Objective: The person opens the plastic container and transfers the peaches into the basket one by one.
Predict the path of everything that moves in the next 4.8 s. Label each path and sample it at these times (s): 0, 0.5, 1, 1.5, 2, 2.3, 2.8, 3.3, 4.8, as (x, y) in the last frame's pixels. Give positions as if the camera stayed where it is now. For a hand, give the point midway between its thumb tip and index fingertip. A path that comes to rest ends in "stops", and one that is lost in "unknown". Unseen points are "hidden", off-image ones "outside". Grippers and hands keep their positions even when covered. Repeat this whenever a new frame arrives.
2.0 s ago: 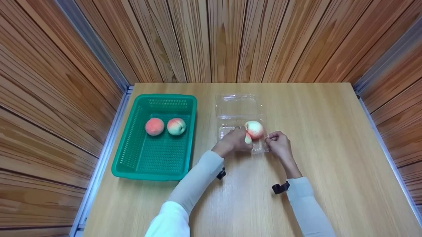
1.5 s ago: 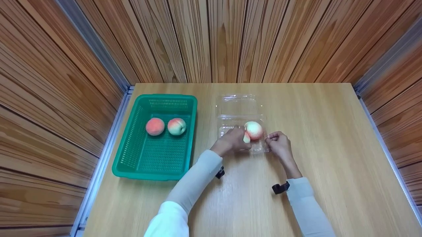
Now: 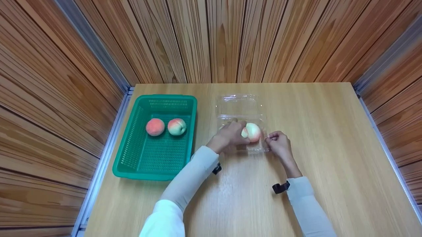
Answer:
pale yellow and pink peach: (240, 133) (240, 131) (239, 128) (238, 126) (237, 125) (236, 124) (234, 123) (232, 121) (221, 118)
left hand: (253, 135) (250, 132) (249, 130) (249, 128) (247, 126) (247, 124) (245, 122) (244, 120) (232, 116)

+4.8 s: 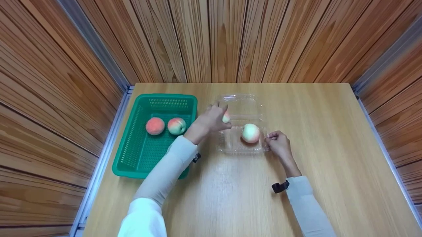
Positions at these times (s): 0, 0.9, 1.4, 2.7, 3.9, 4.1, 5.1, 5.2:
pale yellow and pink peach: (222, 117) (217, 116) (213, 115) (199, 112) (191, 111) (190, 111) (180, 109) (179, 108)
left hand: (233, 116) (229, 114) (225, 114) (209, 112) (201, 112) (199, 112) (190, 108) (189, 108)

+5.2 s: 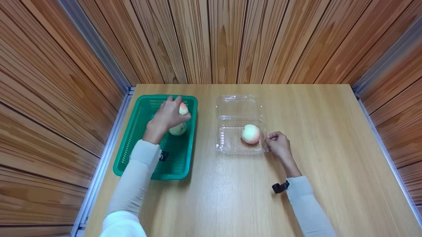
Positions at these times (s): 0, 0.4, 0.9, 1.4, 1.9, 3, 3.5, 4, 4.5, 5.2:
pale yellow and pink peach: (179, 109) (176, 109) (173, 108) (170, 107) (167, 106) (166, 105) (164, 105) (164, 106) stops
left hand: (189, 109) (186, 108) (181, 105) (179, 104) (176, 103) (174, 101) (172, 101) (172, 101) (173, 102) (174, 105)

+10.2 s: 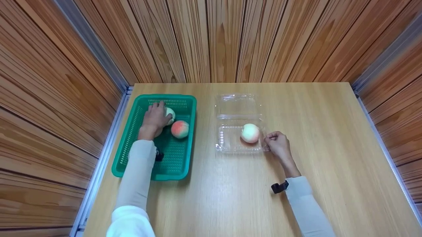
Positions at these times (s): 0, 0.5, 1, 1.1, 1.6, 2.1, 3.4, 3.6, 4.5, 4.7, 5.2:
left hand: (171, 108) (173, 107) (175, 106) (176, 106) (180, 105) (185, 105) (200, 105) (203, 105) (217, 106) (219, 106) (225, 106)

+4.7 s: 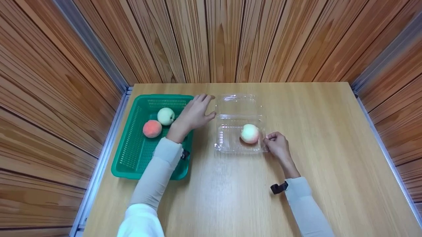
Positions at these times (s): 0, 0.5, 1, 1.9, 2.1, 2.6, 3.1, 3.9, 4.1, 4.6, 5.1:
left hand: (219, 106) (225, 106) (230, 109) (238, 113) (240, 114) (245, 118) (249, 120) (253, 125) (253, 125) (255, 127) (257, 129)

